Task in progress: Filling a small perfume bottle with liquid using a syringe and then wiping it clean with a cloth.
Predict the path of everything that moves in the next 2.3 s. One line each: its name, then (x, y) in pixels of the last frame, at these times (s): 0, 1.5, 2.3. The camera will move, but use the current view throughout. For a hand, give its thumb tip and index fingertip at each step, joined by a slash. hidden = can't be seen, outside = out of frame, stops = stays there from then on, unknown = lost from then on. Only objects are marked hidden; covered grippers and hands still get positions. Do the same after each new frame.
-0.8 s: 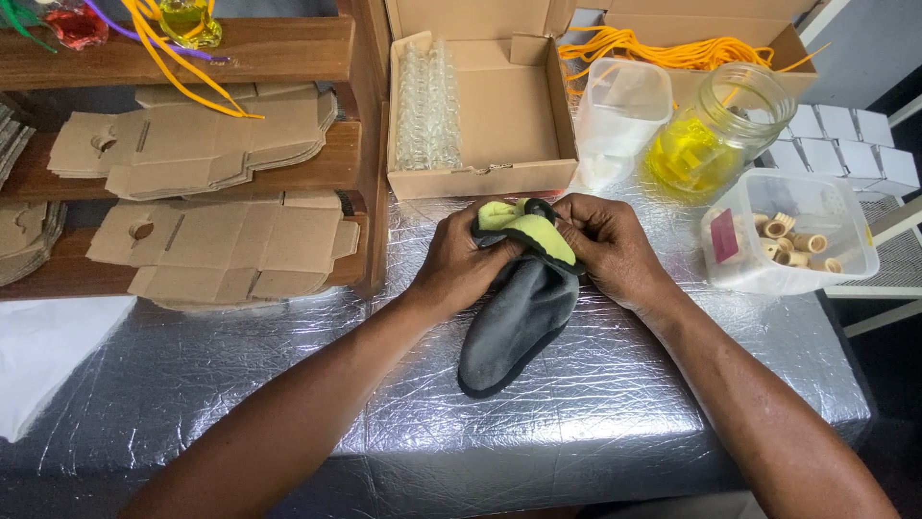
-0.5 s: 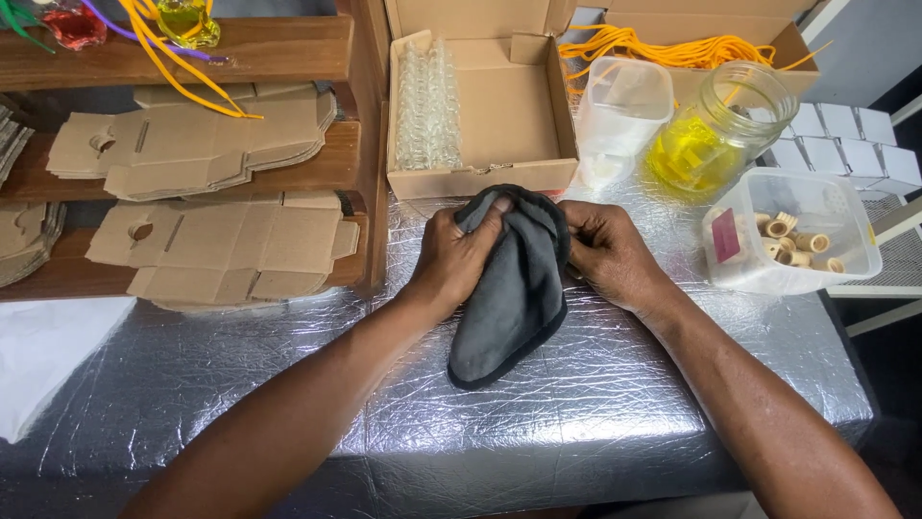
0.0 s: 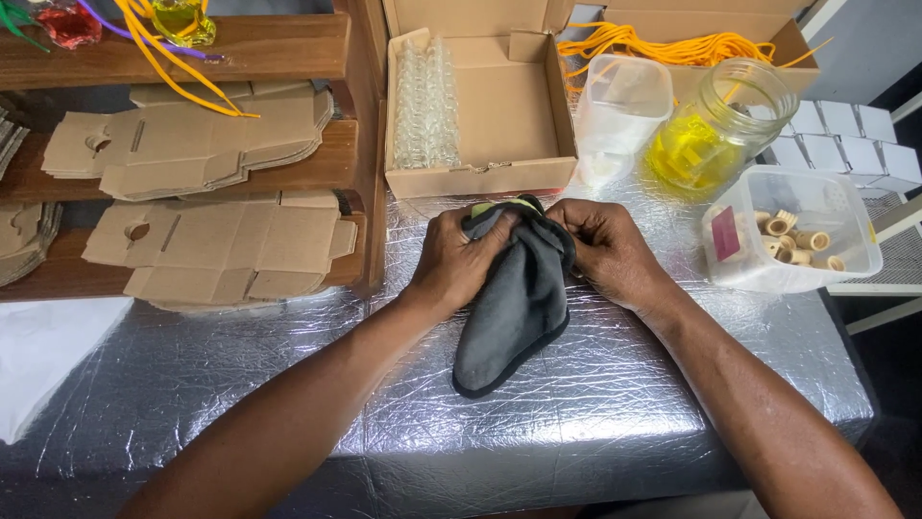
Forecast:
left hand: (521, 214)/(520, 225) (522, 217)/(524, 219) (537, 236)/(531, 222)

